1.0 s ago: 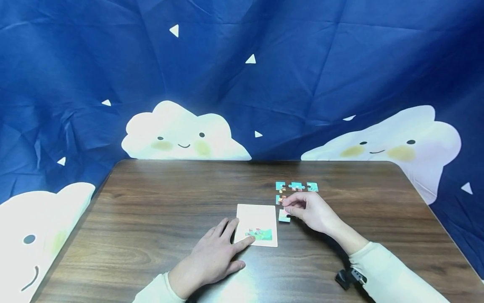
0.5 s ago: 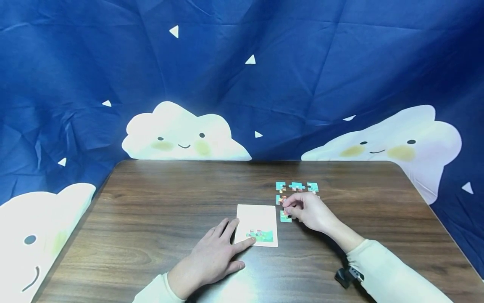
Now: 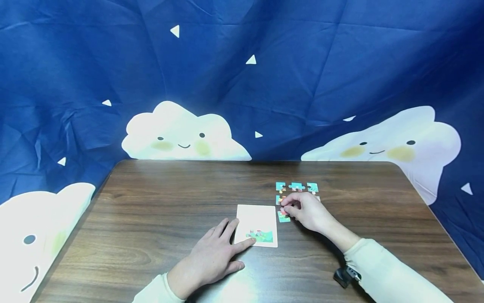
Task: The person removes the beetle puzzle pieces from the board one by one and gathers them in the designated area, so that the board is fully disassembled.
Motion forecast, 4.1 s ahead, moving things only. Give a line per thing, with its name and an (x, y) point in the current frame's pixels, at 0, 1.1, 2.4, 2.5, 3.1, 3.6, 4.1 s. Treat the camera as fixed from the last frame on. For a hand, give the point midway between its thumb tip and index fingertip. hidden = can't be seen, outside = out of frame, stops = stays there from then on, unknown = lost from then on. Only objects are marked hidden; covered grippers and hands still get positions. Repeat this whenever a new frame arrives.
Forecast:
right hand: (289, 208) (292, 215) (287, 216) (286, 215) (273, 220) (262, 227) (261, 230)

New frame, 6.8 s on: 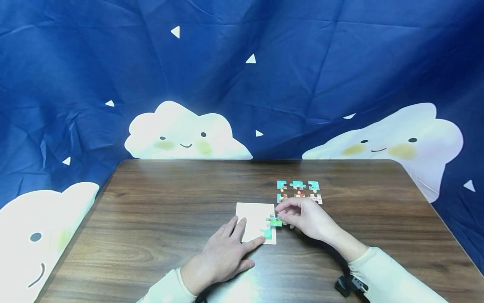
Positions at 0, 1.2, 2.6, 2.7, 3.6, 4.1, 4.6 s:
green edge puzzle piece: (275, 221) (299, 216) (301, 215) (301, 216) (301, 215) hidden hidden
right hand: (283, 215) (307, 211) (310, 218) (310, 217) (310, 216) (298, 217) (283, 223)

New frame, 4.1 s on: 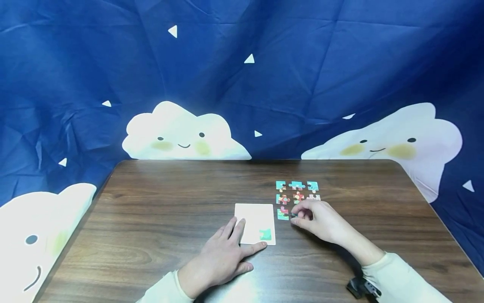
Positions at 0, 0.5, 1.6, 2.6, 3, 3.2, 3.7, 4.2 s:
green and white corner puzzle piece: (265, 234) (265, 234) (266, 233) (266, 234) (265, 234) (266, 234) (269, 232) (282, 226)
right hand: (297, 218) (283, 224) (270, 232) (273, 228) (274, 227) (274, 227) (277, 224) (288, 219)

